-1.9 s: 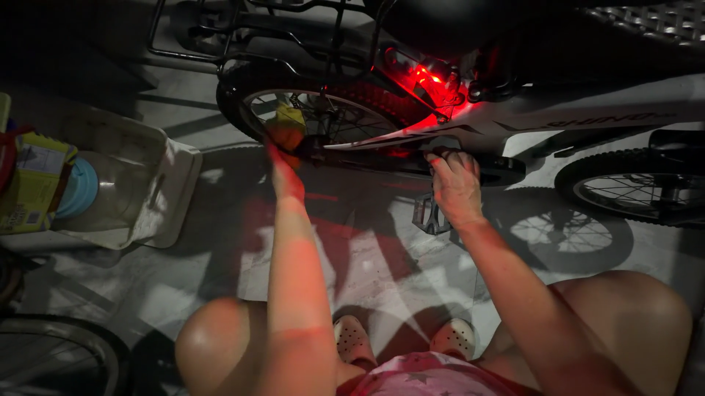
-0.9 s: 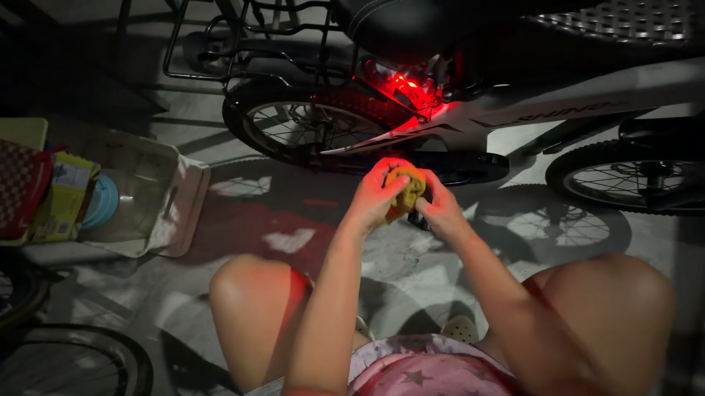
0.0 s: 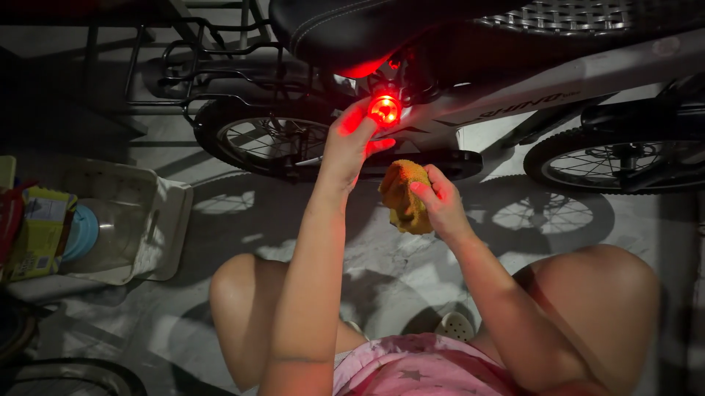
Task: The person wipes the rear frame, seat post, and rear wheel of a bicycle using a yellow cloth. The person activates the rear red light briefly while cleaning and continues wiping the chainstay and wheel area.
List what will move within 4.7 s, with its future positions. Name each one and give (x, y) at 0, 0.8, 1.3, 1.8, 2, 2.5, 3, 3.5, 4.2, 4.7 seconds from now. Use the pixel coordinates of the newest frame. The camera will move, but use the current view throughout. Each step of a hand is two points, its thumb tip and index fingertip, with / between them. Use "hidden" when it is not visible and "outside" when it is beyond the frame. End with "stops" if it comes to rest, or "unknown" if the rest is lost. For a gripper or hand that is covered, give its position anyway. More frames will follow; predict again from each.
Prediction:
yellow cloth: (405, 197) (404, 197) (404, 198) (406, 197) (410, 192) (340, 141) (373, 124) (368, 125) (308, 112) (302, 167)
left hand: (377, 113)/(381, 97) (376, 109)/(381, 94) (374, 107)/(380, 93) (374, 103)/(377, 90) (382, 129)/(365, 112) (348, 138)/(339, 128) (398, 132)/(393, 105) (370, 133)/(364, 102) (318, 124)/(300, 90) (285, 154)/(260, 120)
right hand: (415, 184)/(412, 183) (413, 183)/(414, 184) (413, 183)/(415, 185) (415, 182)/(414, 182) (423, 177)/(418, 171) (419, 159)/(410, 137) (428, 138)/(457, 93) (431, 117)/(443, 82) (428, 113)/(444, 78) (429, 114)/(441, 84)

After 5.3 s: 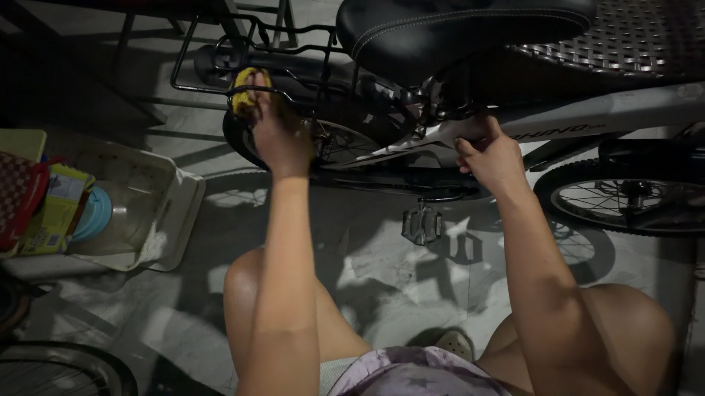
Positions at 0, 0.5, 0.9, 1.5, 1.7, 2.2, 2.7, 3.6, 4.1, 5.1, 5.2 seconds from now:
yellow cloth: (253, 97) (283, 114) (316, 186) (263, 137) (302, 175) (325, 220) (382, 216) (515, 192) (487, 163) (452, 165) (457, 159)
left hand: (298, 115)/(265, 78) (309, 138)/(303, 100) (303, 177)/(295, 162) (281, 163)/(271, 150) (283, 179)/(284, 171) (315, 213)/(310, 213) (354, 195)/(355, 186) (385, 167)/(381, 152) (394, 155)/(393, 158) stops
right hand: (461, 145)/(475, 118) (459, 143)/(470, 121) (458, 142)/(471, 116) (462, 142)/(477, 125) (464, 142)/(482, 127) (459, 140)/(474, 126) (393, 220)/(396, 198) (529, 192)/(542, 177) (460, 167)/(470, 166) (429, 173)/(436, 156) (433, 163)/(439, 140)

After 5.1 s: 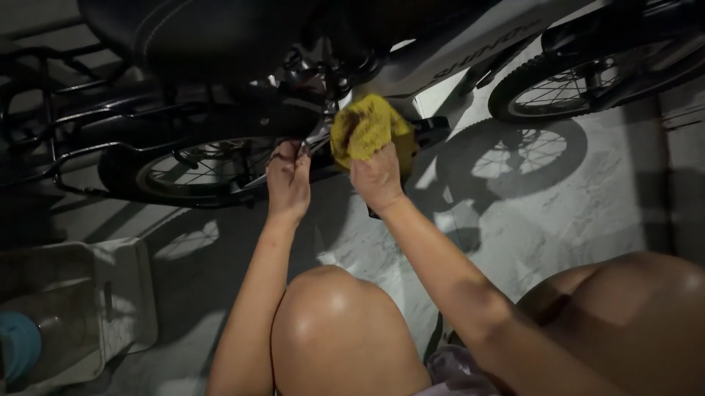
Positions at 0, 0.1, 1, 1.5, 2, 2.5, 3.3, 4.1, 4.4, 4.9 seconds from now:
yellow cloth: (371, 130) (375, 121) (549, 13) (470, 26) (355, 103) (323, 100) (346, 96) (346, 91) (415, 73) (417, 76)
right hand: (352, 149)/(350, 128) (352, 135)/(344, 109) (571, 9)/outside (467, 49)/(455, 53) (376, 31)/outside (305, 73)/(328, 7) (379, 100)/(367, 69) (378, 94)/(376, 46) (412, 84)/(395, 36) (422, 84)/(400, 54)

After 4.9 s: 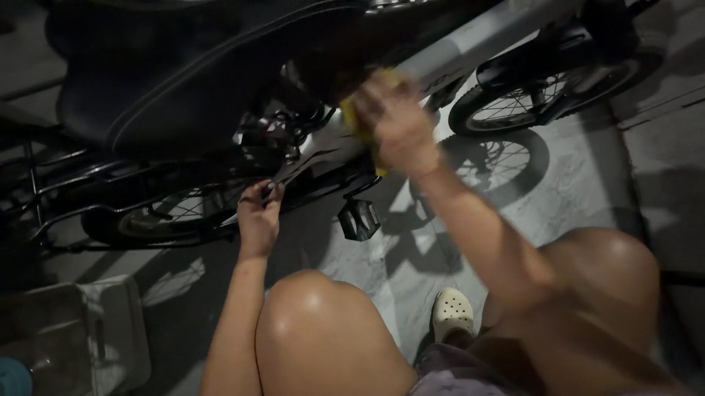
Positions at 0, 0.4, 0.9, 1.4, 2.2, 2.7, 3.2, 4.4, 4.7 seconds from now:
yellow cloth: (370, 112) (519, 39) (505, 54) (393, 160) (605, 20) (618, 79) (552, 117) (568, 139) (556, 147)
left hand: (277, 189)/(273, 186) (280, 189)/(275, 186) (283, 180)/(280, 171) (441, 56)/(419, 77) (449, 59)/(429, 79) (448, 57)/(424, 79) (464, 56)/(428, 77) (448, 53)/(423, 60) (442, 57)/(421, 58)
right hand: (376, 119)/(352, 96) (510, 39)/outside (507, 38)/(492, 25) (409, 137)/(391, 134) outside (647, 69)/(697, 45) (572, 87)/(581, 72) (604, 129)/(626, 106) (596, 126)/(614, 102)

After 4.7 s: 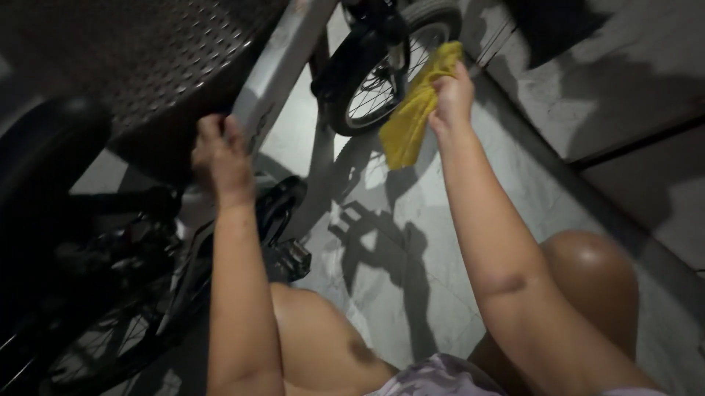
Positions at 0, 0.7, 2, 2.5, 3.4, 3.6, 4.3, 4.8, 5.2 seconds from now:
yellow cloth: (418, 110) (396, 46) (386, 117) (383, 145) (399, 113) (400, 124) (413, 110) (412, 102) (402, 122)
left hand: (231, 116)/(221, 120) (390, 33)/(364, 39) (348, 27)/(358, 45) (362, 48)/(365, 54) (364, 59)/(361, 61) (364, 57)/(361, 60) (385, 46)/(377, 49) (377, 52)/(371, 56) (383, 49)/(375, 50)
right hand: (437, 78)/(443, 46) (389, 64)/(395, 30) (400, 104)/(389, 109) (407, 133)/(395, 131) (406, 115)/(403, 106) (406, 129)/(401, 120) (412, 119)/(413, 107) (412, 117)/(412, 96) (404, 132)/(399, 113)

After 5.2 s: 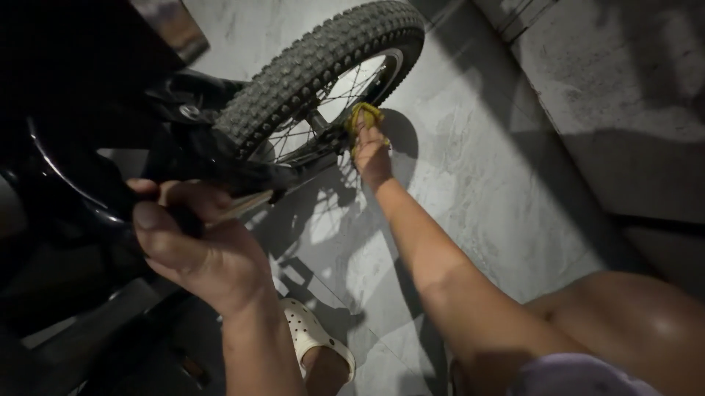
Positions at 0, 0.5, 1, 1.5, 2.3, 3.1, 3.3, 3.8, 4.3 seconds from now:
yellow cloth: (362, 121) (356, 122) (356, 133) (356, 132) (334, 161) (324, 190) (327, 195) (305, 200) (332, 189)
left hand: (138, 229)/(165, 183) (140, 231)/(168, 194) (147, 239)/(175, 192) (145, 242)/(175, 198) (154, 234)/(177, 193) (143, 231)/(177, 191) (140, 232)/(171, 194) (148, 230)/(172, 190) (143, 239)/(169, 193)
right hand: (365, 135)/(357, 109) (356, 127)/(350, 101) (355, 147)/(352, 126) (360, 133)/(356, 120) (332, 140)/(324, 137) (322, 166)/(320, 158) (316, 171)/(312, 164) (302, 177)/(301, 153) (332, 181)/(351, 169)

